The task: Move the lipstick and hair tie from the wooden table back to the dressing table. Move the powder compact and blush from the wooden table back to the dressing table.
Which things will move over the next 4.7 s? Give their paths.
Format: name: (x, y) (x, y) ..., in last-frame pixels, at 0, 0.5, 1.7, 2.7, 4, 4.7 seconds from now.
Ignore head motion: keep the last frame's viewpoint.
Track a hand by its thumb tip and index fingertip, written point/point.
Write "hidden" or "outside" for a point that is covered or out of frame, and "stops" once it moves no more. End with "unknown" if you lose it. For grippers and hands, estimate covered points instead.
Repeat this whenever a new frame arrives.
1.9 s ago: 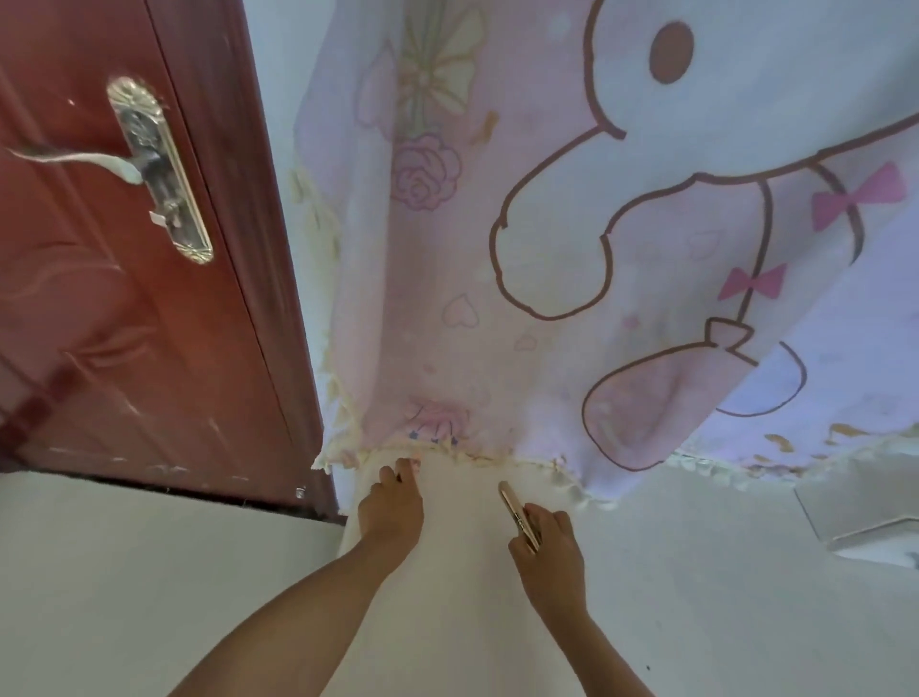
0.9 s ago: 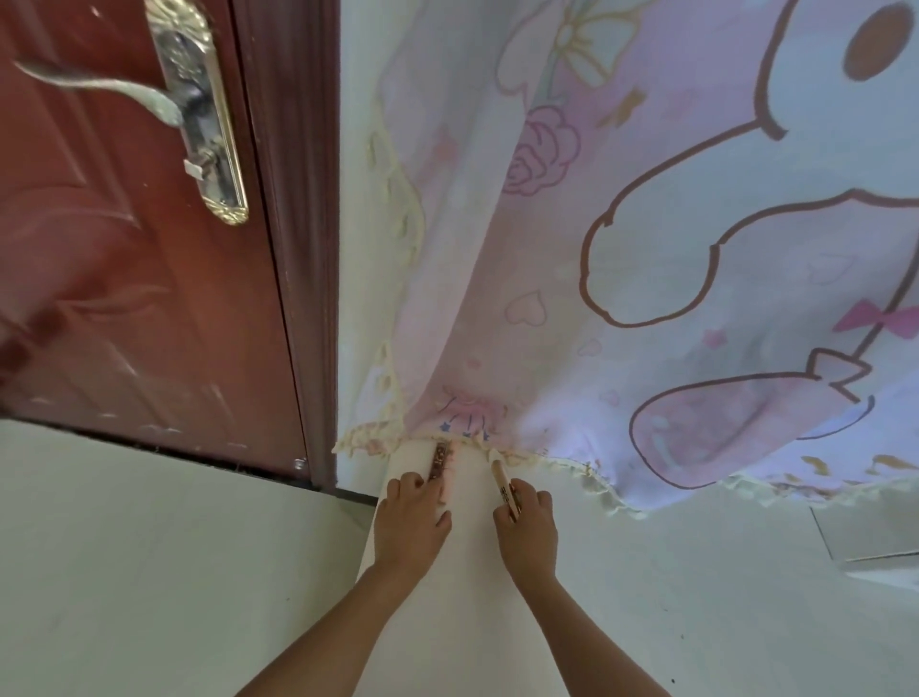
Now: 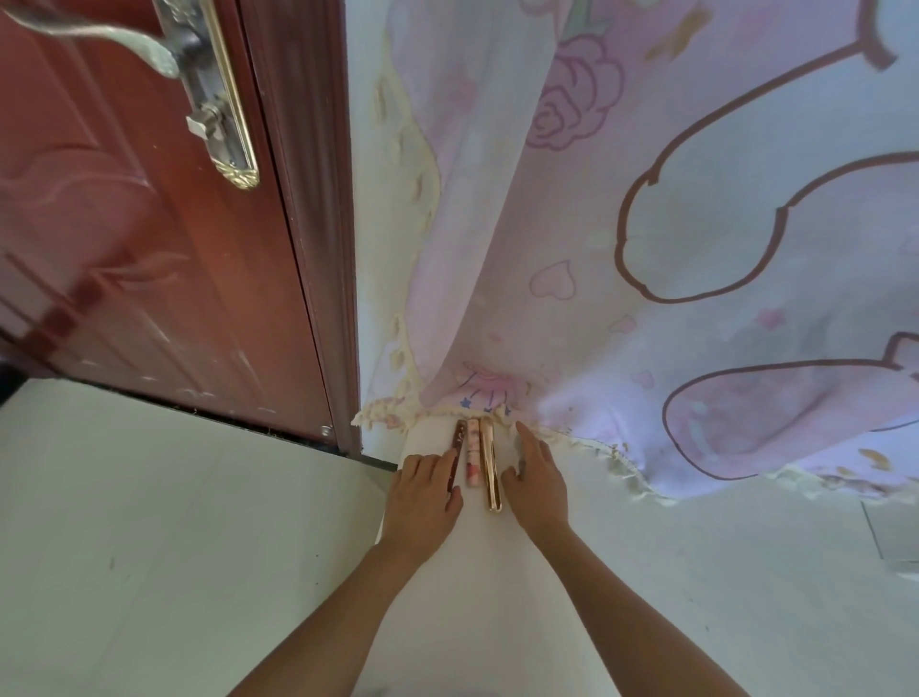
left hand: (455, 486)/(450, 459) (455, 487)/(447, 452) (393, 537)/(362, 528) unknown
right hand: (512, 468)/(518, 417) (506, 482)/(503, 456) (518, 546)/(508, 505) unknown

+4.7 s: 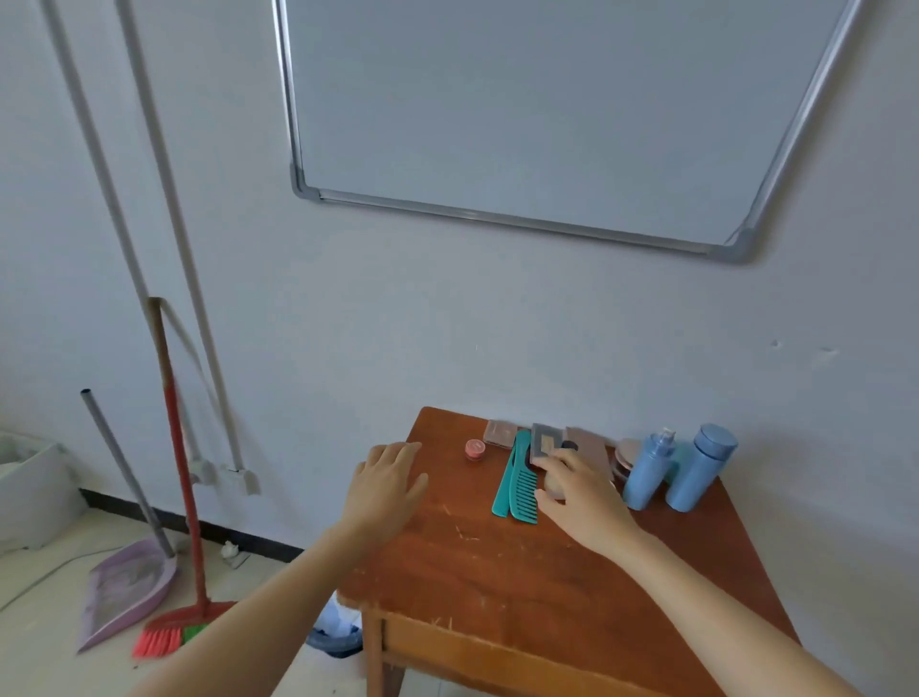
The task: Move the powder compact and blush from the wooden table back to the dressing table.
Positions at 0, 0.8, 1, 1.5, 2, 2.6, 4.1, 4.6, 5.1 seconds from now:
small round red blush pot: (475, 450) (475, 450) (475, 450) (424, 454) (368, 459) (425, 465) hidden hidden hidden
small square pink-brown compact: (500, 434) (500, 434) (500, 434) (493, 433) (459, 445) (487, 527) hidden hidden hidden
left hand: (424, 465)/(419, 434) (467, 463)/(476, 438) (474, 456)/(492, 437) (431, 459)/(439, 462) (369, 478)/(376, 454) (416, 479)/(435, 463) unknown
right hand: (534, 484)/(530, 450) (488, 490)/(490, 470) (491, 486)/(495, 470) (478, 434)/(493, 414) (444, 448)/(457, 420) (460, 514)/(503, 495) unknown

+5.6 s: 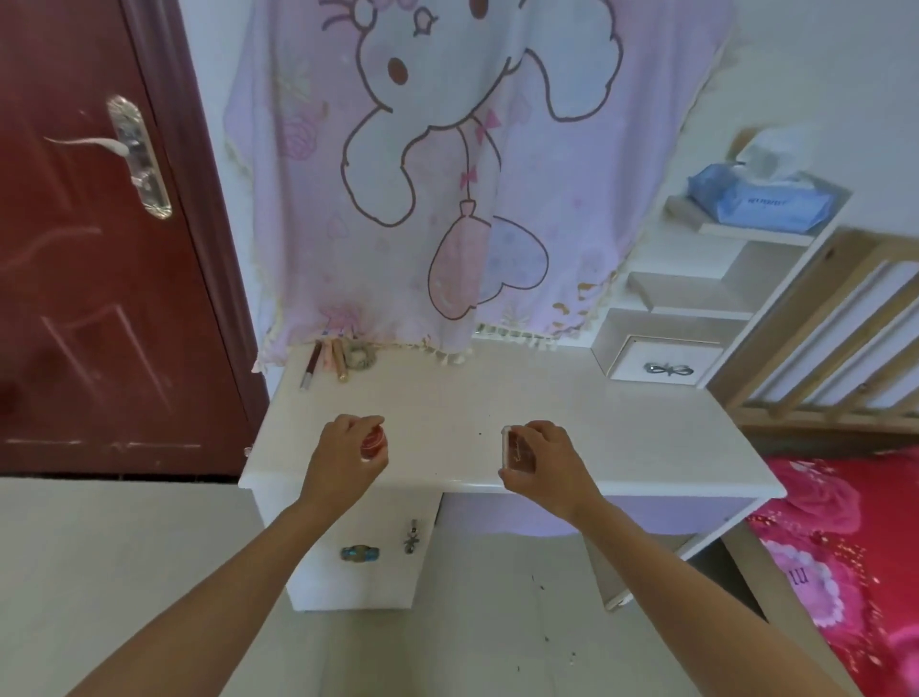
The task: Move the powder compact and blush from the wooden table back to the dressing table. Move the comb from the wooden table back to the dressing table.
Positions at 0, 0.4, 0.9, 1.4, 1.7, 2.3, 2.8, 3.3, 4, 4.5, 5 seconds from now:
small round red blush pot: (372, 443) (376, 411) (396, 364) (391, 354) (389, 353) (384, 347) (384, 347) (384, 347) hidden hidden hidden
small square pink-brown compact: (517, 451) (457, 411) (429, 369) (425, 352) (418, 356) (401, 355) (397, 357) (410, 347) hidden hidden hidden
left hand: (381, 449)/(379, 419) (381, 414)/(374, 393) (394, 387)/(391, 368) (389, 384)/(386, 370) (387, 378)/(380, 356) (367, 403)/(350, 408) (366, 395)/(350, 402) (305, 397)/(279, 397) unknown
right hand: (501, 470)/(508, 428) (443, 428)/(445, 400) (418, 385)/(414, 365) (421, 372)/(415, 376) (416, 395)/(409, 376) (396, 373)/(391, 355) (406, 390)/(395, 367) (376, 397)/(359, 373) outside unknown

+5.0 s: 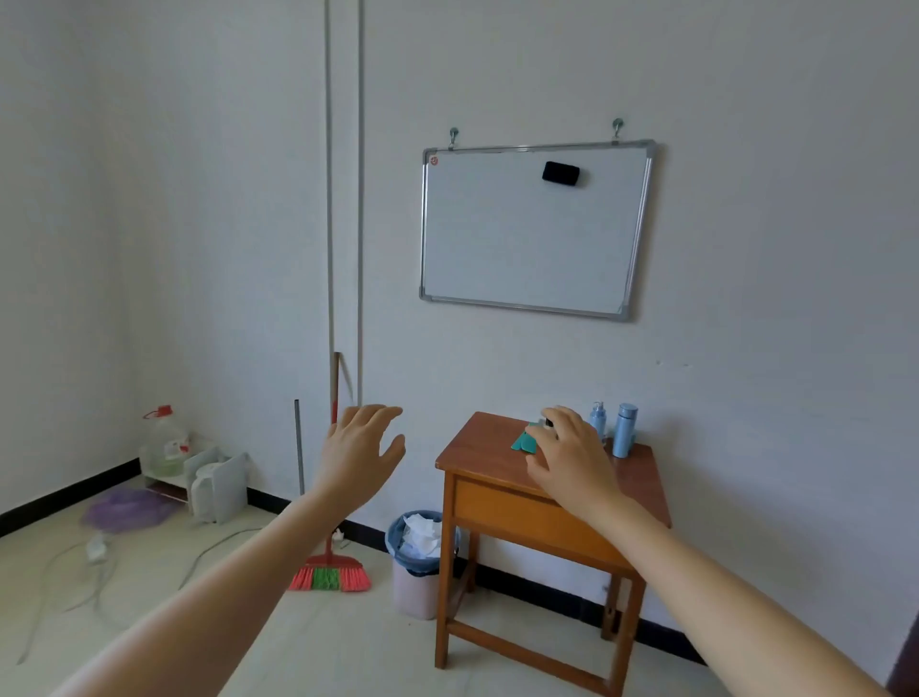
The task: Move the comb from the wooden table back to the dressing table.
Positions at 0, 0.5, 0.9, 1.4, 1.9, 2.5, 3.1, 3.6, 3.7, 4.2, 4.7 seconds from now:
teal wide-tooth comb: (528, 441) (528, 441) (528, 441) (528, 441) (528, 441) (528, 439) (545, 409) (531, 420) (529, 421) (509, 439) (500, 493)
teal rat-tail comb: hidden hidden (517, 439) (517, 439) (517, 439) (517, 439) (521, 430) (502, 428) (496, 426) (484, 426) (490, 463)
left hand: (401, 429)/(398, 399) (379, 415)/(377, 399) (397, 410)/(398, 401) (462, 406)/(465, 401) (480, 434)/(483, 434) (481, 439)/(481, 449) (527, 444)/(517, 439) (501, 436)/(496, 434) (495, 433)/(489, 429) (478, 430)/(483, 426) (476, 469)/(494, 467)
right hand: (533, 456)/(533, 434) (469, 436)/(467, 419) (463, 431)/(462, 419) (517, 444)/(522, 439) (512, 438)/(522, 438) (517, 446)/(532, 444) (538, 422)/(550, 411) (528, 432)/(538, 420) (524, 432)/(536, 420) (493, 447)/(518, 441) (467, 504)/(485, 503)

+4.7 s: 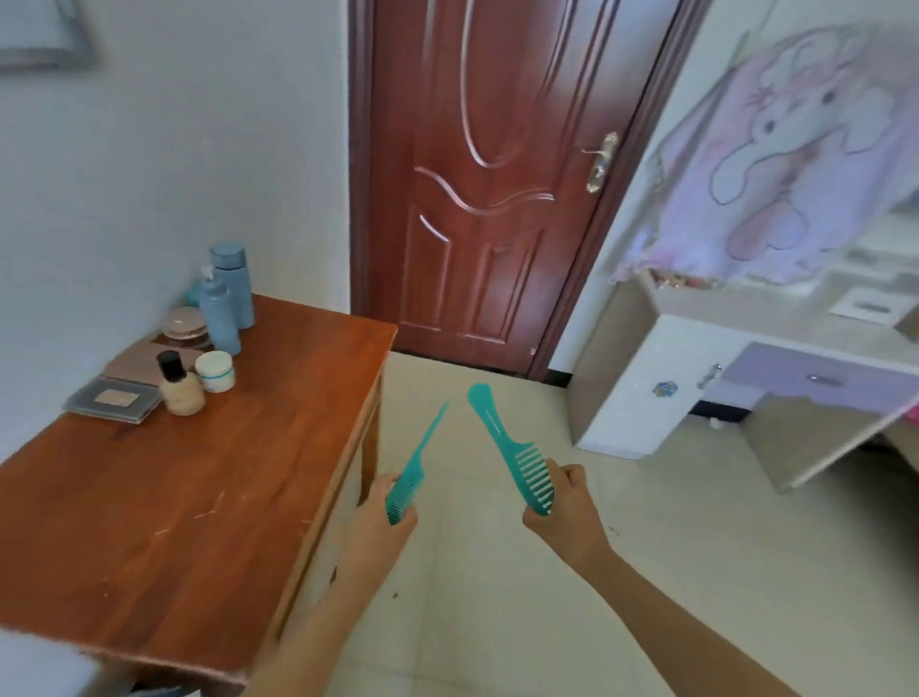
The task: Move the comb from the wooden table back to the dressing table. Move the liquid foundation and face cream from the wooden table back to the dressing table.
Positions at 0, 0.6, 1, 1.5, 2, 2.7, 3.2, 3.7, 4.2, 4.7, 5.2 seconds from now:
teal wide-tooth comb: (513, 450) outside outside outside outside (865, 324) (797, 304) (764, 291) (756, 289) (742, 294) (755, 291)
teal rat-tail comb: (412, 470) (854, 581) outside outside outside (818, 322) (762, 308) (739, 293) stops
left hand: (411, 504)/(396, 471) (825, 606)/(806, 572) outside/(907, 501) outside/(906, 433) outside/(906, 386) (799, 339)/(793, 337) (748, 324)/(736, 320) (724, 309)/(716, 309) (727, 306)/(713, 303) (730, 306)/(699, 310) (717, 308)/(700, 301)
right hand: (529, 507)/(532, 473) outside outside outside outside (867, 350)/(860, 334) (800, 326)/(795, 315) (766, 308)/(761, 302) (754, 306)/(752, 302) (734, 307)/(732, 304) (747, 296)/(740, 291)

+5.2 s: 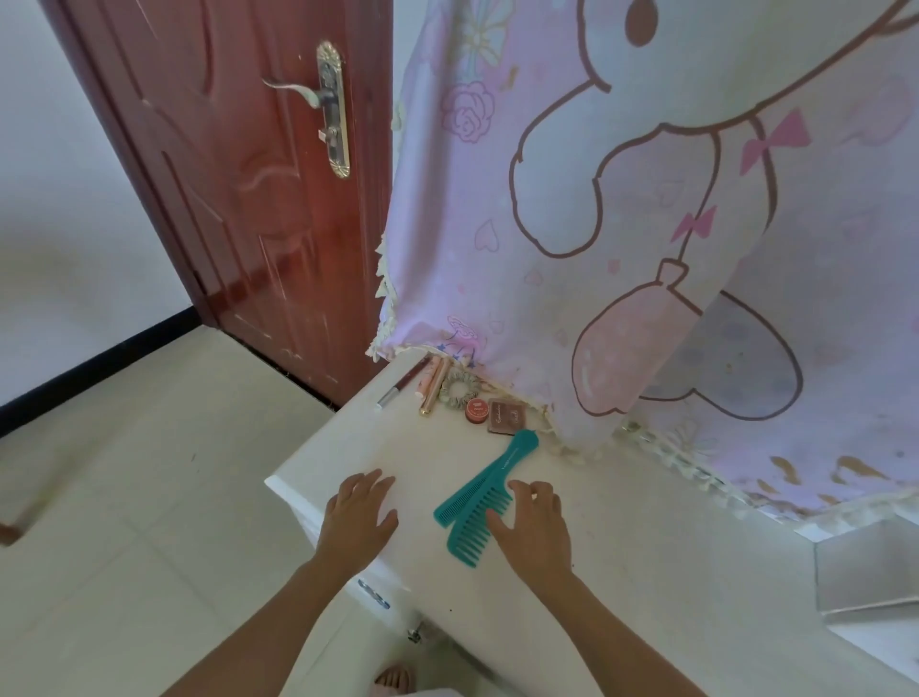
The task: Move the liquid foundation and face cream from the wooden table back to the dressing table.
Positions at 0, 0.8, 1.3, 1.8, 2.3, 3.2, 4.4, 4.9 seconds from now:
left hand: (396, 501)/(390, 465) (65, 654)/(26, 617) unknown
right hand: (490, 499)/(509, 474) (248, 574)/(259, 530) outside unknown

